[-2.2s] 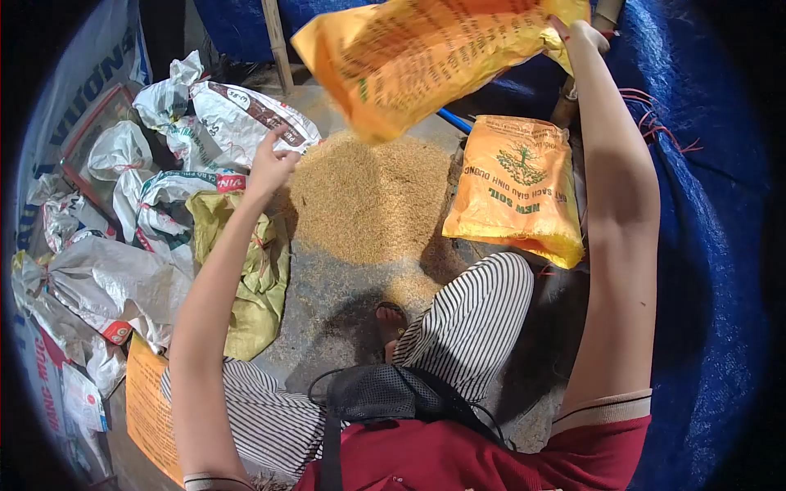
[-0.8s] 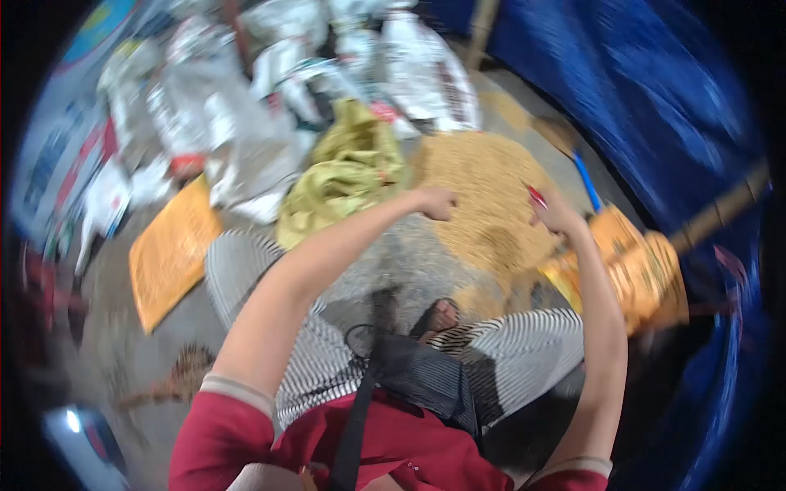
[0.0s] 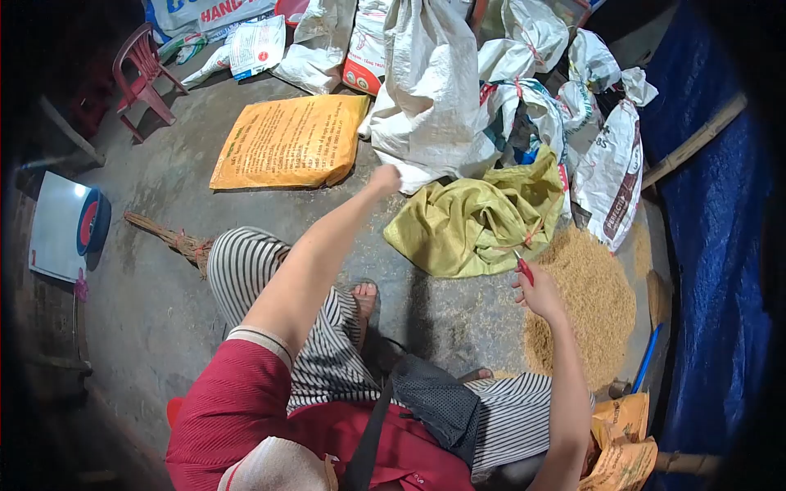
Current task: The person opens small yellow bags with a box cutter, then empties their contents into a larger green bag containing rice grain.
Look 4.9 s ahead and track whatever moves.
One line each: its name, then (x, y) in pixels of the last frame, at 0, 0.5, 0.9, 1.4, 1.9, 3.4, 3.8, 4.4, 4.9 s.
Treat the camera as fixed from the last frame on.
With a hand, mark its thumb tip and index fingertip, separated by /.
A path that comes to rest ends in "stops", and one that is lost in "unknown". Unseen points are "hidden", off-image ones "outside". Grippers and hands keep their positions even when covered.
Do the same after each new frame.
yellow printed soil bag: (290, 144) (290, 144) (297, 139) (296, 141) (324, 182) (469, 278) (463, 277) (501, 279) (585, 276)
red-handled cutter: (524, 269) (490, 233) (495, 233) (507, 245) (518, 253) (551, 298) (537, 286) (543, 290) (576, 309)
left hand: (397, 181)/(397, 179) (346, 172)/(342, 172) (324, 161)/(324, 164) (314, 166)/(317, 171) (372, 167)/(375, 164) (406, 217)/(400, 211) (389, 228)/(384, 227) (500, 200)/(498, 198) (631, 194)/(626, 201)
right hand: (522, 276)/(519, 270) (488, 238)/(485, 232) (491, 237)/(489, 231) (505, 251)/(505, 243) (516, 256)/(516, 250) (541, 301)/(542, 295) (528, 294)/(529, 286) (535, 298)/(535, 291) (569, 313)/(569, 304)

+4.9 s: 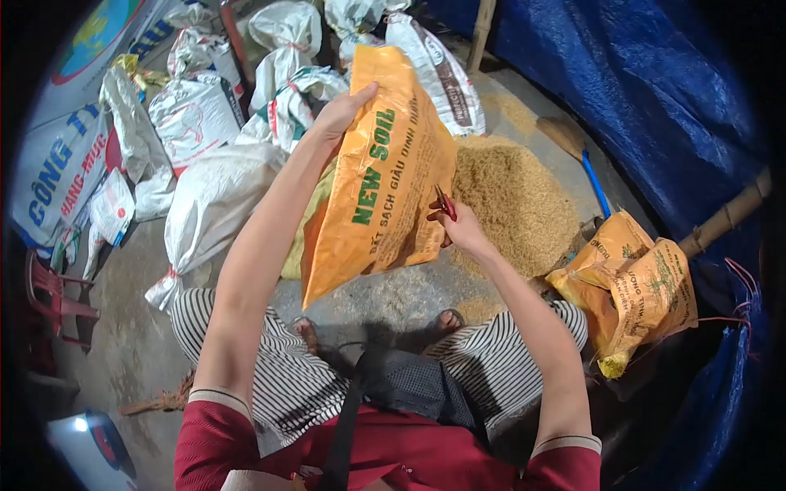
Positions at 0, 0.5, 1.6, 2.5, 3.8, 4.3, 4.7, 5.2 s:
yellow printed soil bag: (383, 178) (421, 174) (414, 201) (414, 225) (400, 235) (399, 234) (396, 231) (393, 230)
red-handled cutter: (446, 205) (537, 169) (458, 190) (453, 190) (434, 184) (430, 182) (425, 175) (428, 173)
left hand: (374, 83)/(385, 90) (467, 86)/(447, 96) (384, 147)/(377, 125) (414, 163)/(410, 171) (396, 161)/(397, 170) (398, 162)/(403, 171) (398, 155)/(397, 163) (397, 153)/(398, 159)
right hand: (440, 213)/(437, 207) (522, 163)/(533, 158) (450, 175)/(447, 181) (453, 182)/(441, 195) (435, 171)/(423, 188) (427, 168)/(418, 185) (421, 160)/(420, 176) (426, 161)/(423, 176)

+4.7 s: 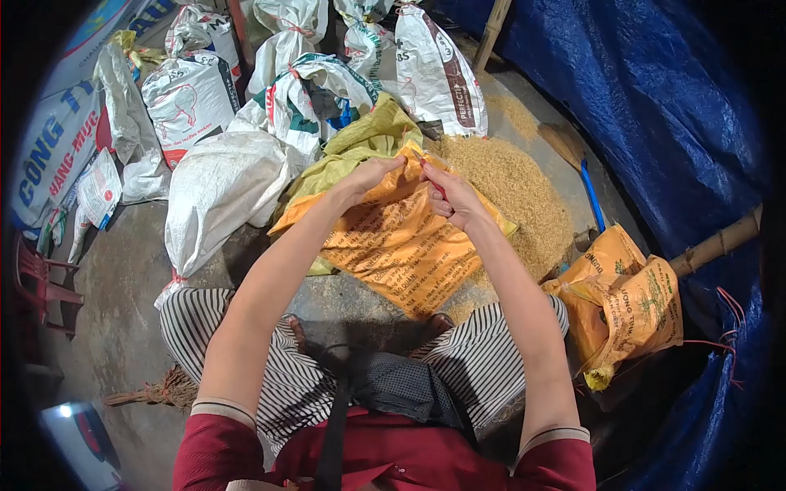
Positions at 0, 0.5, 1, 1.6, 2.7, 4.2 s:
red-handled cutter: (432, 182) (436, 179) (453, 154) (423, 198) (422, 196) (413, 203)
left hand: (405, 158)/(401, 164) (404, 154)/(402, 159) (394, 163)/(393, 169) (391, 163)/(393, 172) (386, 164)/(399, 174) (382, 163)/(399, 172)
right hand: (429, 165)/(426, 181) (435, 167)/(430, 183) (447, 144)/(440, 161) (420, 187)/(417, 203) (419, 183)/(414, 199) (413, 195)/(415, 213)

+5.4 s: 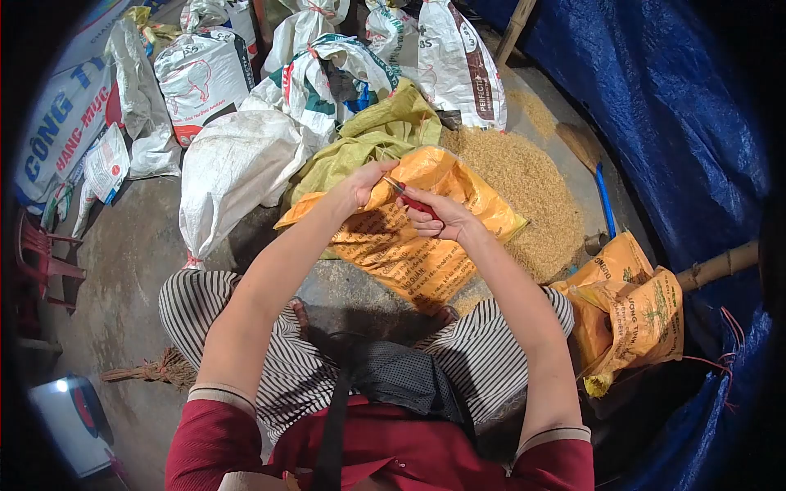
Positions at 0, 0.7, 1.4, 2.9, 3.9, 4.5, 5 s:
red-handled cutter: (411, 200) (450, 180) (427, 188) (424, 173) (421, 185) (418, 186) (426, 177)
left hand: (394, 162)/(410, 172) (378, 163)/(370, 159) (377, 164)/(375, 176) (384, 160)/(389, 172) stops
right hand: (410, 190)/(403, 206) (450, 160)/(440, 176) (421, 173)/(415, 190) (423, 161)/(418, 179) (418, 174)/(418, 195) (413, 172)/(412, 190) (423, 164)/(423, 185)

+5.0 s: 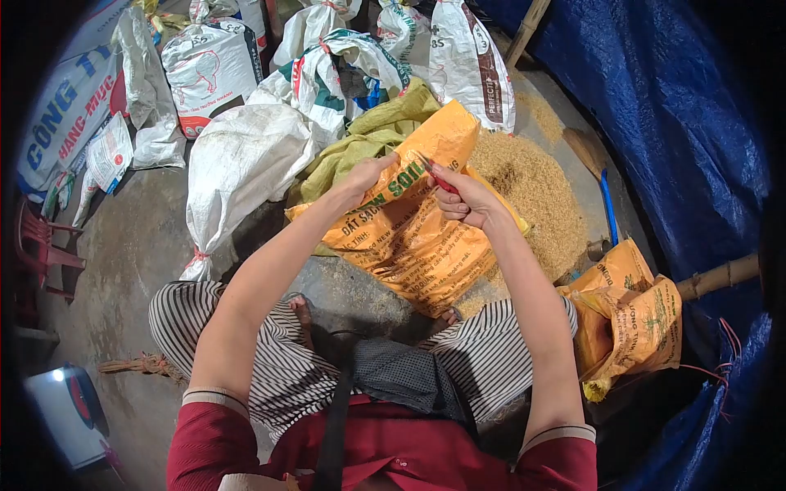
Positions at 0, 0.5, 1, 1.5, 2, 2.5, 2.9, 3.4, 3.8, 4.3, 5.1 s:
red-handled cutter: (440, 179) (431, 181) (428, 182) (458, 160) (428, 196) (428, 194) (426, 201) (420, 200) stops
right hand: (437, 166)/(436, 186) (430, 168)/(427, 187) (429, 170)/(428, 190) (458, 148)/(453, 168) (425, 183)/(424, 203) (424, 180)/(422, 200) (421, 186)/(423, 208) (419, 187)/(416, 207) stops

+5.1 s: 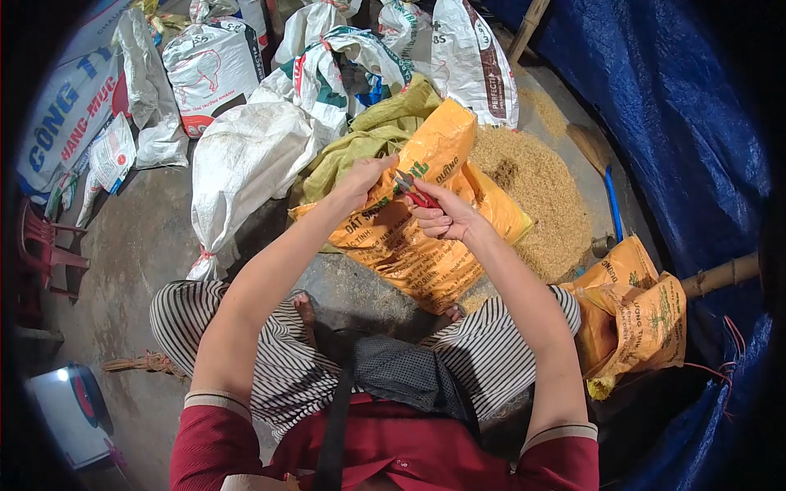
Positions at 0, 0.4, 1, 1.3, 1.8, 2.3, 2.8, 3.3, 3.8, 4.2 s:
red-handled cutter: (418, 194) (423, 168) (427, 166) (443, 164) (450, 169) (428, 195) (423, 192) (451, 151) (416, 202) (417, 202)
left hand: (396, 159)/(395, 171) (391, 160)/(388, 172) (409, 173)/(412, 180) (413, 185)/(405, 182) (391, 175)/(394, 181) (389, 168)/(396, 173) (394, 169)/(402, 176) (385, 171)/(394, 176) (393, 166)/(396, 173) (391, 162)/(398, 174)
right hand: (418, 182)/(416, 203) (428, 161)/(424, 181) (427, 175)/(428, 155) (447, 173)/(452, 166) (445, 157)/(448, 166) (431, 182)/(421, 203) (425, 180)/(418, 200) (451, 148)/(441, 165) (418, 188)/(415, 209) (418, 190)/(413, 209)

